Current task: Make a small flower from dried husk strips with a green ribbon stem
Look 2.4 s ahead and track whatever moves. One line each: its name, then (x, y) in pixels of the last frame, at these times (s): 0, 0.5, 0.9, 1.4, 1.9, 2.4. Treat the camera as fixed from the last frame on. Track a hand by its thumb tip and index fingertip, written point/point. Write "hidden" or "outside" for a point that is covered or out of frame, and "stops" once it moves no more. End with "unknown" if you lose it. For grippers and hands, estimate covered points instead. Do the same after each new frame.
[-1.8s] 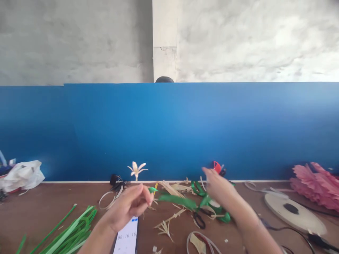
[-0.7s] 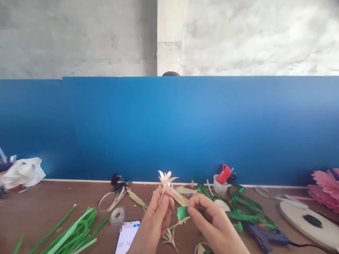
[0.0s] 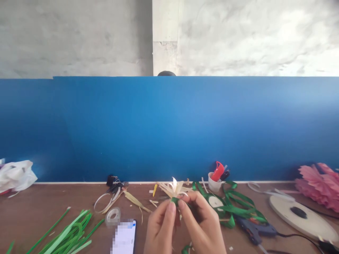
cream husk flower on thin stem: (174, 191) (173, 190) (162, 181) (164, 182) (162, 182) (159, 181)
green satin ribbon: (222, 208) (222, 208) (224, 212) (219, 215) (219, 205) (208, 184)
left hand: (174, 202)/(180, 202) (166, 200)/(167, 201) (161, 192)/(161, 195) (166, 190)/(163, 195) (164, 190)/(161, 194) (161, 192)/(158, 195)
right hand: (180, 199)/(181, 206) (181, 201)/(182, 212) (184, 208)/(186, 215) (279, 247)/(253, 224) (230, 209)/(230, 203) (186, 188)/(186, 181)

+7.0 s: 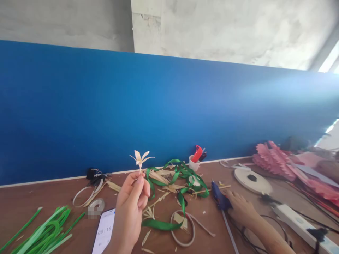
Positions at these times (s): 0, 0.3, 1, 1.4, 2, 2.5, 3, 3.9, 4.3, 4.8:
cream husk flower on thin stem: (140, 161) (140, 157) (149, 162) (151, 163) (146, 165) (149, 168) (151, 172) (150, 176) (151, 177) (149, 184)
green satin ribbon: (177, 189) (177, 189) (167, 183) (161, 177) (161, 177) (163, 176) (170, 178) stops
left hand: (145, 175)/(145, 180) (142, 172)/(143, 176) (148, 174)/(148, 173) (149, 177)/(151, 177) (141, 173)/(152, 183) (144, 175)/(151, 197) (145, 178)/(151, 190) (144, 182)/(146, 191) (142, 182)/(142, 195) (138, 187)/(147, 200)

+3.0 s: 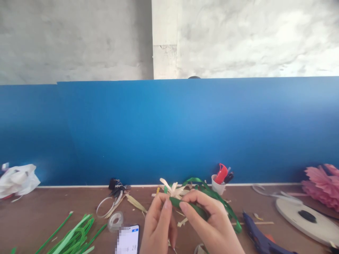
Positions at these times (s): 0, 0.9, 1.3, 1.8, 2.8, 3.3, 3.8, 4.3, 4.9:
cream husk flower on thin stem: (173, 190) (174, 195) (174, 196) (173, 204) (182, 206) (176, 209) (174, 212) (175, 212) (172, 203)
green satin ribbon: (199, 201) (200, 200) (200, 201) (200, 201) (203, 206) (203, 207) (204, 202) stops
left hand: (168, 196)/(174, 211) (168, 201)/(169, 211) (166, 200)/(165, 216) (164, 206)/(170, 222) (171, 213)/(171, 211) (173, 216)/(170, 217) (168, 220)/(168, 220) (169, 215)/(171, 220) (170, 210)/(167, 211)
right hand: (183, 201)/(184, 213) (178, 204)/(181, 213) (178, 206)/(180, 215) (173, 215)/(176, 214) (180, 212)/(185, 229) (177, 212)/(184, 221) (172, 216)/(171, 210) (175, 215)/(177, 229) (173, 210)/(170, 219)

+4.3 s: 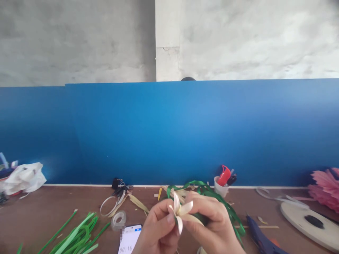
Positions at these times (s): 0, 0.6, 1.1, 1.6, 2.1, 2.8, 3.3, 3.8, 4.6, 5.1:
cream husk flower on thin stem: (179, 211) (176, 202) (176, 207) (172, 204) (174, 195) (179, 199) (178, 201) (178, 200) (161, 180) (166, 186)
green satin ribbon: (208, 199) (209, 199) (209, 200) (209, 200) (207, 194) (207, 196) (206, 197) (208, 197) (199, 208) (205, 206)
left hand: (173, 214)/(175, 219) (174, 209)/(171, 210) (172, 212)/(174, 209) (169, 212)/(172, 212) (171, 206)/(168, 208) (172, 206)/(170, 211) (175, 207)/(173, 208) unknown
right hand: (179, 214)/(181, 227) (177, 209)/(174, 218) (179, 214)/(174, 211) (170, 208)/(176, 216) (176, 201)/(181, 207) (174, 211)/(174, 214) (176, 205)/(177, 218) (180, 202)/(180, 213) (179, 245)/outside (177, 197)/(173, 193)

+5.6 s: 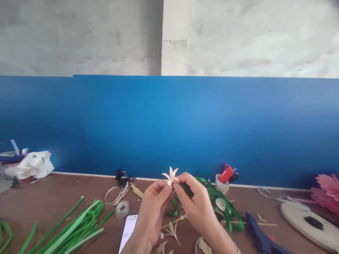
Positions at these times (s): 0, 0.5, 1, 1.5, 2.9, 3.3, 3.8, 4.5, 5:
cream husk flower on thin stem: (171, 177) (171, 186) (173, 183) (178, 182) (169, 187) (166, 184) (169, 190) (168, 185) (166, 184)
left hand: (173, 184)/(173, 188) (172, 194)/(172, 200) (176, 191)/(171, 196) (176, 194)/(175, 191) (178, 197)/(170, 199) (174, 194)/(167, 188) (179, 202)/(174, 189) (174, 190)/(152, 191) (173, 190)/(156, 190)
right hand: (176, 184)/(175, 188) (172, 195)/(172, 196) (175, 187)/(178, 198) (179, 189)/(181, 198) (176, 197)/(175, 201) (182, 194)/(184, 194) (176, 201)/(181, 205) (176, 192)/(181, 198) (175, 189)/(177, 199)

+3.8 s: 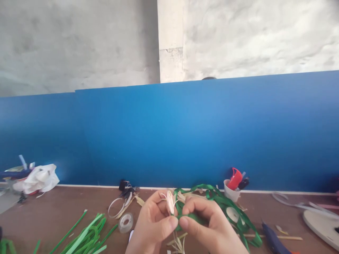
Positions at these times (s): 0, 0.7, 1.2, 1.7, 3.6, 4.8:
cream husk flower on thin stem: (169, 202) (168, 197) (166, 196) (160, 188) (189, 213) (158, 179)
left hand: (180, 217)/(175, 201) (175, 202)/(152, 203) (174, 202)/(157, 202) (170, 195)/(152, 197) (183, 218)/(189, 222) (160, 190)/(162, 190)
right hand: (178, 215)/(184, 220) (178, 204)/(184, 211) (177, 201)/(180, 212) (184, 201)/(182, 202) (185, 221)/(183, 223) outside

